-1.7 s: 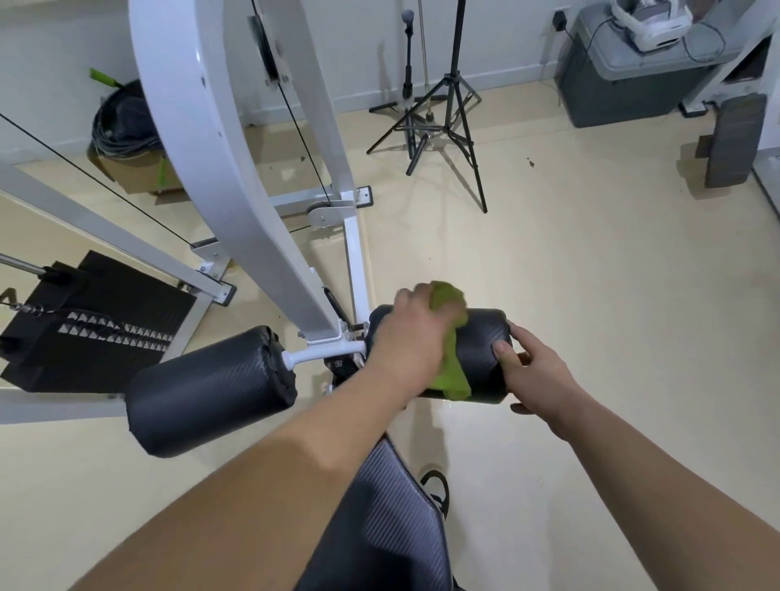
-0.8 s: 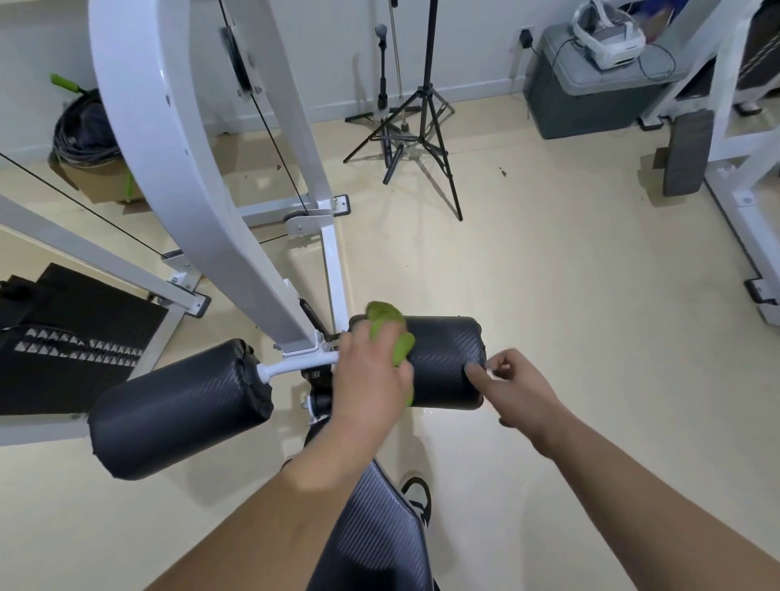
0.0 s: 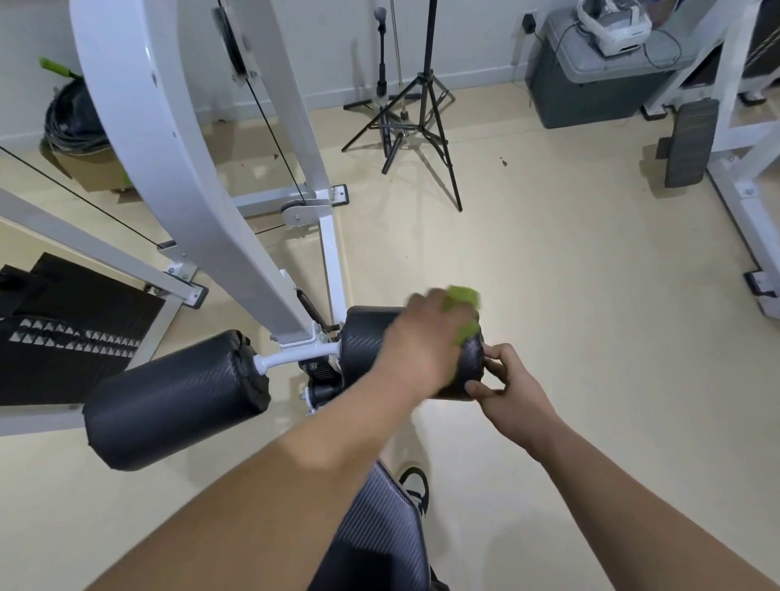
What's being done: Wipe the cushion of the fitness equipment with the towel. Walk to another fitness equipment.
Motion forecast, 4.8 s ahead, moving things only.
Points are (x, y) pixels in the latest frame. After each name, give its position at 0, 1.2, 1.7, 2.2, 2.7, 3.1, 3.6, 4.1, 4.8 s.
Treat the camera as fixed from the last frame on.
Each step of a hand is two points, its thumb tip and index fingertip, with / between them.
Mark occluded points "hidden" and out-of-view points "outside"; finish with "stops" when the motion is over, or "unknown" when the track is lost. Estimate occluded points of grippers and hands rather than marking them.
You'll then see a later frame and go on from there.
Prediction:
green and grey towel: (461, 314) (354, 318) (328, 496) outside outside outside hidden hidden hidden
left hand: (456, 336)/(469, 314) (357, 344)/(359, 311) (344, 475)/(330, 434) outside outside outside unknown
right hand: (473, 392)/(474, 367) (466, 388)/(480, 354) (443, 434)/(462, 403) outside outside outside unknown

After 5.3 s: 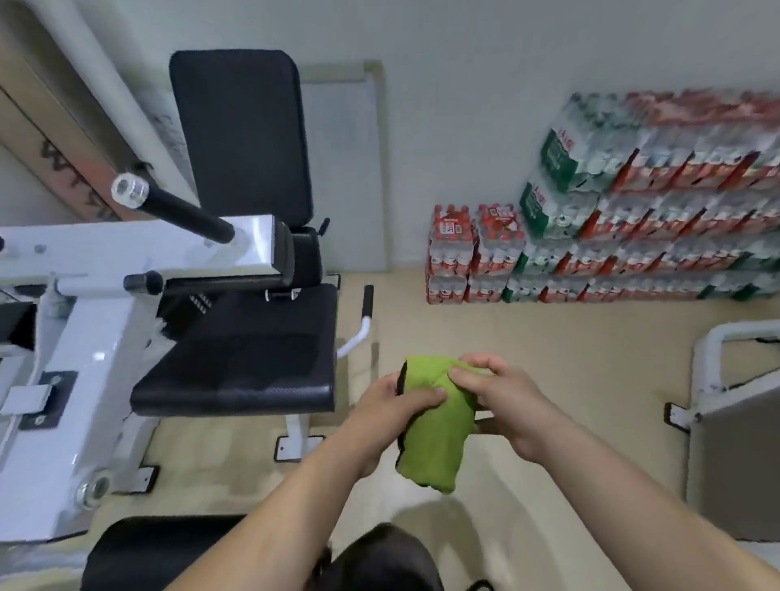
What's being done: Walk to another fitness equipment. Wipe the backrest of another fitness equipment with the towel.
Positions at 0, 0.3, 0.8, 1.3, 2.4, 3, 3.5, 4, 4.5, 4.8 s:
green and grey towel: (435, 419) (396, 297) (340, 157) (239, 56) (224, 137) (278, 33) (281, 27) (169, 26) (277, 114) (268, 174)
left hand: (444, 395)/(443, 388) (393, 268)/(391, 275) (326, 142)/(324, 152) (248, 50)/(226, 46) (240, 142)/(216, 139) (267, 38)/(265, 22) (275, 37)/(273, 24) (168, 36)/(152, 23) (293, 138)/(278, 110) (263, 171)/(249, 172)
right hand: (448, 371)/(454, 369) (401, 265)/(404, 282) (340, 132)/(344, 139) (285, 46)/(280, 46) (274, 46)/(273, 53) (277, 50)/(279, 59) (284, 61)/(285, 66) (271, 46)/(274, 55) (274, 40)/(272, 51) (275, 47)/(273, 51)

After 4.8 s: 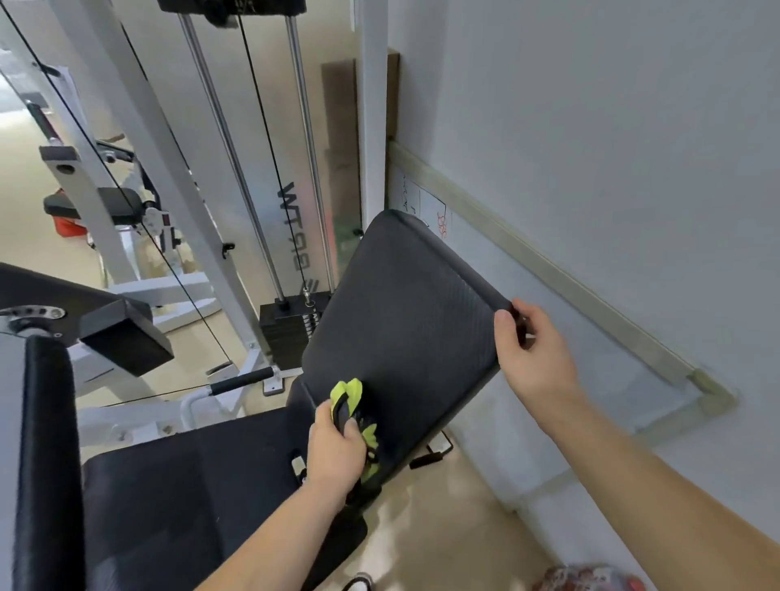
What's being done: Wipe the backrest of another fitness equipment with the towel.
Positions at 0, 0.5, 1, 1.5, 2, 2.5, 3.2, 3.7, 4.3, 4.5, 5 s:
green and grey towel: (355, 424) (398, 294) (356, 218) (335, 263) (333, 295) (326, 305) (397, 254) (430, 422) (533, 338) (494, 399) (515, 386)
left hand: (348, 419)/(339, 398) (377, 341)/(393, 292) (361, 242)/(354, 213) (333, 281)/(328, 257) (326, 290)/(344, 285) (320, 307)/(334, 294) (402, 299)/(403, 257) (436, 406)/(448, 382) (424, 382)/(436, 322) (399, 401)/(412, 343) (367, 443)/(373, 393)
right hand: (504, 312)/(511, 299) (430, 283)/(454, 267) (389, 219)/(400, 228) (381, 217)/(408, 213) (379, 218)/(407, 215) (379, 218)/(408, 216) (424, 223)/(421, 254) (421, 407)/(430, 386) (531, 329)/(558, 331) (492, 399)/(520, 404) (512, 380)/(536, 384)

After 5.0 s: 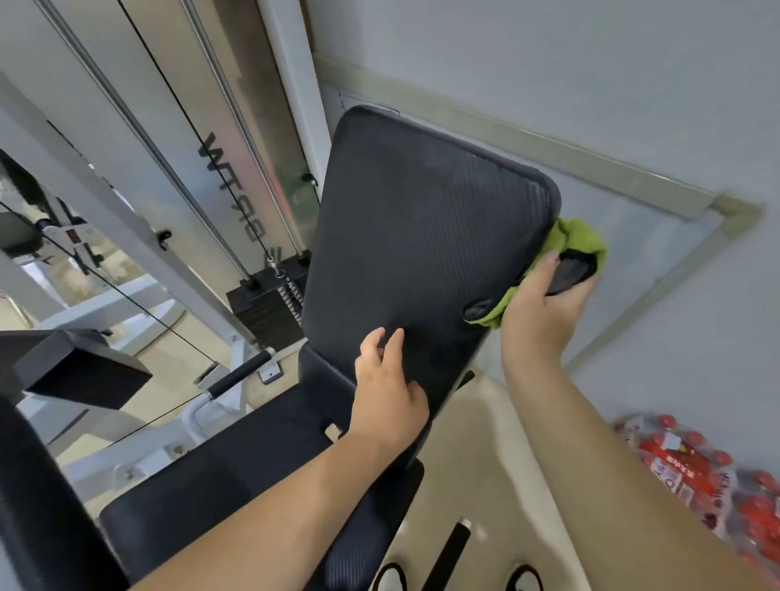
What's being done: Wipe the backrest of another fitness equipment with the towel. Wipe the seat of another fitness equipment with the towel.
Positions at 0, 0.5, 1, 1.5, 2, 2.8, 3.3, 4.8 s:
green and grey towel: (558, 264) (419, 451) (382, 357) (368, 354) (293, 338) (295, 380) (322, 383) (290, 366)
left hand: (412, 380)/(399, 329) (387, 462)/(377, 410) (374, 360)/(369, 336) (381, 368)/(350, 355) (298, 340)/(295, 339) (308, 385)/(289, 384) (336, 389)/(316, 377) (287, 370)/(296, 370)
right hand: (557, 257)/(578, 255) (430, 414)/(426, 435) (441, 323)/(458, 365) (352, 280)/(343, 280) (289, 326)/(295, 324) (308, 366)/(313, 337) (302, 358)/(308, 346) (290, 346)/(296, 340)

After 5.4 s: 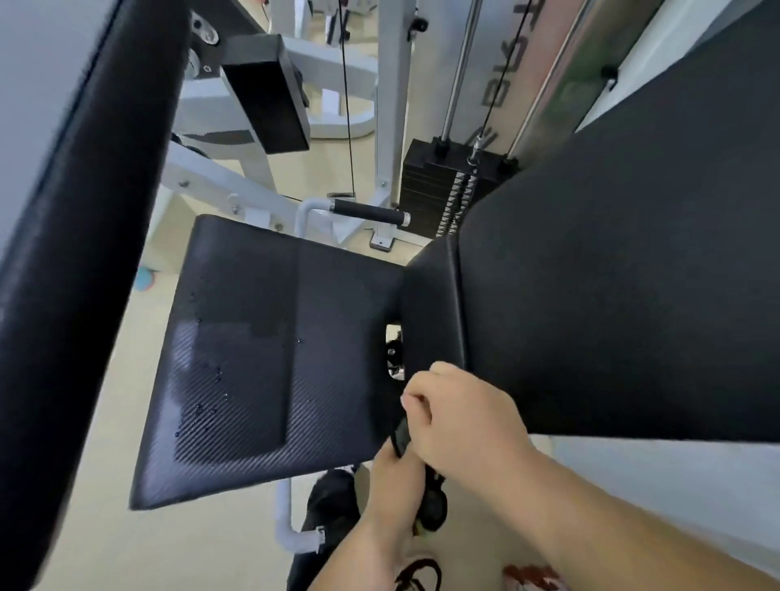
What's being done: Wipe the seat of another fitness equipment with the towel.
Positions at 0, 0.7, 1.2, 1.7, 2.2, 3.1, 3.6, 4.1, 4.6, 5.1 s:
green and grey towel: (422, 481) (491, 456) (420, 457) (343, 429) (394, 401) (250, 415) (282, 404) (305, 357) (348, 295) (218, 264)
left hand: (425, 446)/(431, 440) (378, 468)/(400, 460) (343, 462)/(363, 439) (322, 450)/(337, 404) (411, 453)/(403, 431) (243, 468)/(241, 448) (310, 433)/(312, 417) (325, 392)/(333, 371) (370, 329)/(374, 297) (242, 292)/(237, 272)
right hand: (408, 392)/(414, 407) (534, 425)/(512, 434) (436, 453)/(423, 443) (420, 453)/(417, 462) (430, 438)/(430, 439) (359, 442)/(365, 420) (343, 436)/(354, 418) (336, 411)/(348, 409) (409, 268)/(412, 270) (400, 272)/(411, 275)

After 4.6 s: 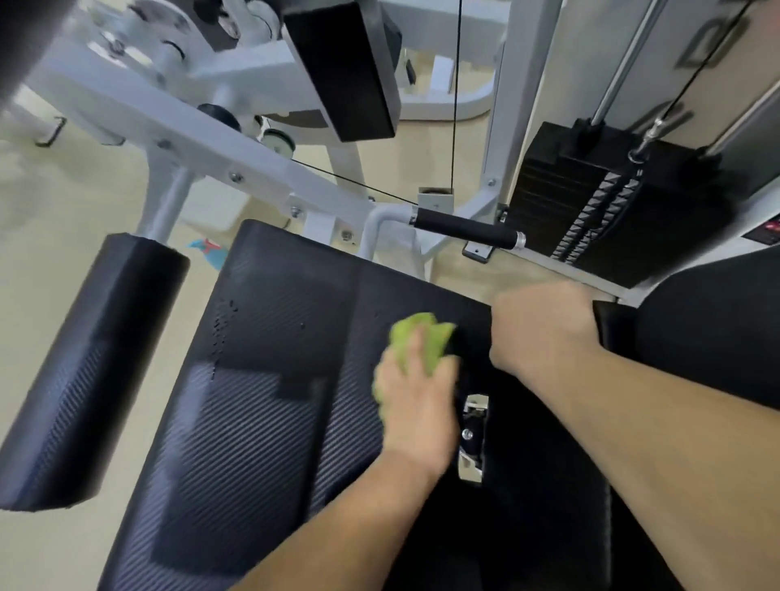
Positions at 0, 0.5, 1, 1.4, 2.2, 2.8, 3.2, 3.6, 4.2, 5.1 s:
green and grey towel: (416, 349) (250, 292) (249, 297) (489, 283) (329, 400) (203, 548) outside outside outside (164, 392)
left hand: (440, 403)/(452, 358) (275, 330)/(272, 304) (285, 328)/(280, 300) (476, 297)/(495, 288) (346, 456)/(349, 429) outside/(209, 581) outside outside outside (154, 379)/(159, 399)
right hand: (514, 334)/(517, 338) (497, 335)/(514, 342) (471, 394)/(442, 337) (473, 396)/(448, 340) (405, 436)/(412, 414) outside/(327, 587) outside outside outside (67, 523)/(113, 532)

